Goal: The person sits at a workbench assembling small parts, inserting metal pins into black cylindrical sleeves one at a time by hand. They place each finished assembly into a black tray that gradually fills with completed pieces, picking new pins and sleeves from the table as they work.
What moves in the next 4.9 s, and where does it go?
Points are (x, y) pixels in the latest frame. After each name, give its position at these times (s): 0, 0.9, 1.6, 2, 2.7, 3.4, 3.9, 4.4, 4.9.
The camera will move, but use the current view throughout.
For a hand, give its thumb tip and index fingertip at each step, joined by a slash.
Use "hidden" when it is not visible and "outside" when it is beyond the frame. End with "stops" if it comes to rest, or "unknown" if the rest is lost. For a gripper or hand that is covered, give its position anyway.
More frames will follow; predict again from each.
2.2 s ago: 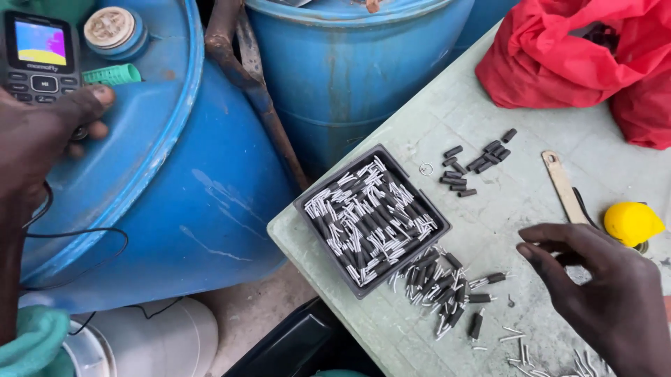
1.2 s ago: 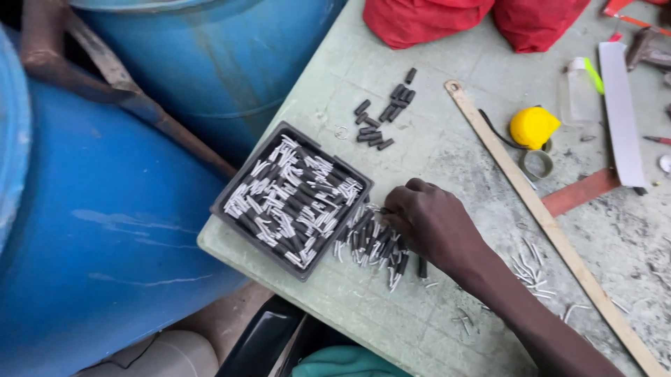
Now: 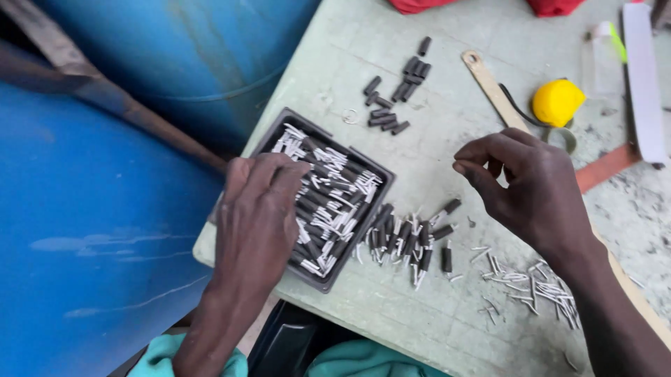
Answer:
black sleeve with metal pins: (452, 205) (361, 155) hidden hidden hidden hidden hidden hidden hidden
black sleeve with metal pins: (442, 231) hidden (444, 232) (435, 236) (296, 139) (312, 142) stops
black sleeve with metal pins: hidden hidden (427, 224) (427, 224) (427, 224) (430, 221) (342, 162) (330, 154) hidden
left hand: (287, 192)/(311, 166) (273, 186)/(275, 159) (384, 248)/(390, 225) (411, 267)/(403, 228) (271, 137)/(293, 131) (275, 139)/(305, 128) (280, 180)/(302, 152) (300, 205)/(330, 178) (395, 272)/(401, 249)
right hand: (456, 166)/(459, 162) (364, 168)/(370, 157) (455, 230)/(445, 220) (443, 251)/(442, 233) (429, 210)/(433, 184) (422, 230)/(436, 212) (345, 170)/(344, 163) (359, 170)/(358, 151) (428, 233)/(413, 226)

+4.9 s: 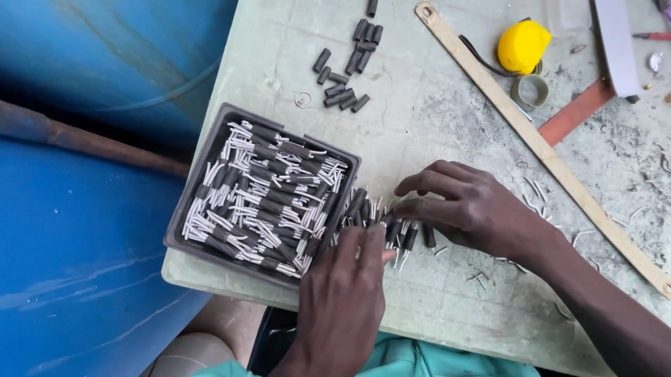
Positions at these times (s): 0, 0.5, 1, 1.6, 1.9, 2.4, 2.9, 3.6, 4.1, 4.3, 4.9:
black sleeve with metal pins: hidden (420, 220) (338, 166) (320, 163) (314, 164) (321, 165) stops
black sleeve with metal pins: hidden hidden hidden hidden (382, 249) (328, 199) (347, 192) stops
black sleeve with metal pins: (429, 235) (429, 235) (429, 235) (429, 235) (429, 235) (429, 235) (429, 235) (434, 208) (260, 263) hidden hidden
left hand: (381, 261)/(383, 237) (384, 250)/(388, 231) (375, 266)/(372, 234) (377, 266)/(371, 258) (377, 276)/(362, 279) (319, 223)/(308, 235) (337, 216)/(338, 192) (265, 254)/(263, 227) (227, 287)/(211, 263) (243, 285)/(231, 265) (330, 282)/(322, 271)
right hand: (408, 215)/(391, 211) (438, 211)/(428, 206) (359, 178)/(359, 175) (339, 175)/(343, 175) (322, 176)/(330, 168) (376, 136)/(380, 131) (434, 201)/(435, 199) (432, 225)/(431, 209) (262, 279)/(247, 253) (265, 277)/(261, 251) (398, 217)/(369, 220)

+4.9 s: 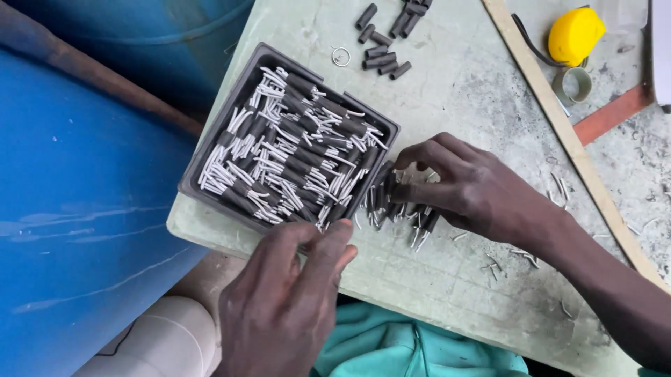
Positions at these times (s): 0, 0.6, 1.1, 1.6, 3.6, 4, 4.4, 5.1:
black sleeve with metal pins: (382, 174) (382, 174) (377, 178) (305, 196) hidden hidden hidden hidden
black sleeve with metal pins: hidden hidden hidden hidden (374, 194) (253, 197) hidden hidden
black sleeve with metal pins: hidden hidden hidden hidden hidden hidden (347, 236) (195, 151)
left hand: (353, 244)/(347, 230) (295, 239)/(310, 226) (251, 217)/(291, 208) (241, 220)/(261, 199) (412, 239)/(417, 218) (425, 257)/(443, 253) (377, 303)/(375, 250) (191, 181)/(196, 148)
right hand: (417, 193)/(389, 191) (409, 195)/(394, 174) (394, 176)/(383, 161) (317, 215)/(320, 200) (398, 205)/(396, 191) (259, 199)/(259, 192) (276, 182)/(274, 168) (315, 156)/(321, 142)

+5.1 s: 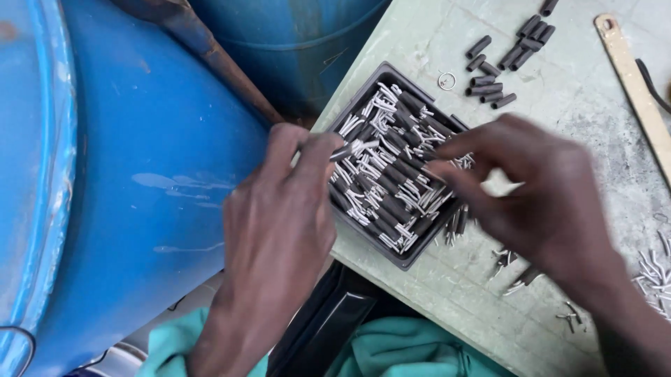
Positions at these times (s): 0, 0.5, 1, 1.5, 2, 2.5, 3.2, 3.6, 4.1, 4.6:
black sleeve with metal pins: (341, 153) (375, 145) (384, 145) hidden hidden hidden hidden hidden hidden hidden
black sleeve with metal pins: hidden (509, 208) (509, 208) (498, 217) (491, 223) (422, 173) (359, 185) hidden hidden hidden
black sleeve with metal pins: hidden (520, 244) (520, 244) (520, 244) (520, 244) (520, 244) (520, 244) (520, 244) (537, 257) (625, 236)
left hand: (326, 177)/(337, 150) (373, 160)/(369, 142) (408, 228)/(410, 203) (390, 221)/(408, 195) (436, 241)/(435, 224) (359, 219)/(354, 188) (339, 209)/(326, 179) (388, 244)/(381, 220) (518, 300)/(510, 272) (504, 291)/(524, 264)
right hand: (434, 173)/(441, 162) (567, 200)/(573, 192) (515, 234)/(495, 215) (429, 219)/(438, 202) (484, 236)/(499, 208) (422, 195)/(429, 159) (355, 190)/(366, 162) (518, 163)/(536, 157) (545, 260)/(537, 252) (625, 254)/(620, 224)

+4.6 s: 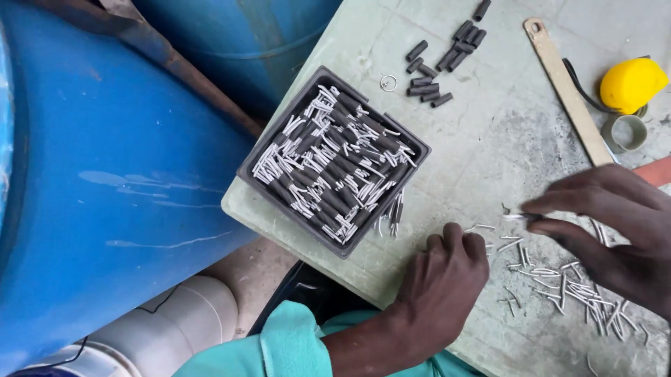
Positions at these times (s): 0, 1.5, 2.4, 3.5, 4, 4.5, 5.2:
black sleeve with metal pins: hidden (473, 268) (490, 254) (302, 210) hidden hidden hidden
black sleeve with metal pins: (396, 212) (396, 212) (396, 212) (396, 212) (396, 212) (458, 187) (271, 187)
left hand: (448, 277)/(463, 250) (349, 222)/(358, 203) (240, 205)/(297, 155) (270, 219)/(288, 194) (326, 228)/(331, 210) (264, 196)/(263, 175) (243, 174)/(245, 151)
right hand: (529, 232)/(524, 205) (482, 284)/(461, 258) (481, 267)/(481, 246) (312, 229)/(303, 207) (398, 229)/(420, 196) (455, 210)/(459, 196) (275, 193)/(270, 180)

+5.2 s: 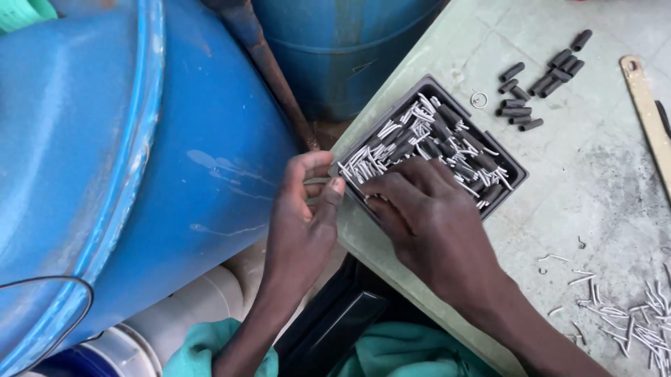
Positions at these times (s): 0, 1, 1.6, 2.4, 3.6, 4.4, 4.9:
black sleeve with metal pins: hidden (477, 232) (512, 229) (410, 141) hidden hidden hidden
left hand: (340, 179)/(334, 154) (436, 195)/(391, 142) (381, 188)/(365, 155) (352, 215)/(364, 198) (364, 173)/(375, 148) (394, 134)/(414, 111) (378, 152)/(414, 118)
right hand: (368, 203)/(363, 189) (462, 242)/(494, 212) (505, 242)/(509, 227) (420, 144)/(405, 129) (424, 113)/(409, 111) (628, 173)/(625, 163) (665, 240)/(659, 225)

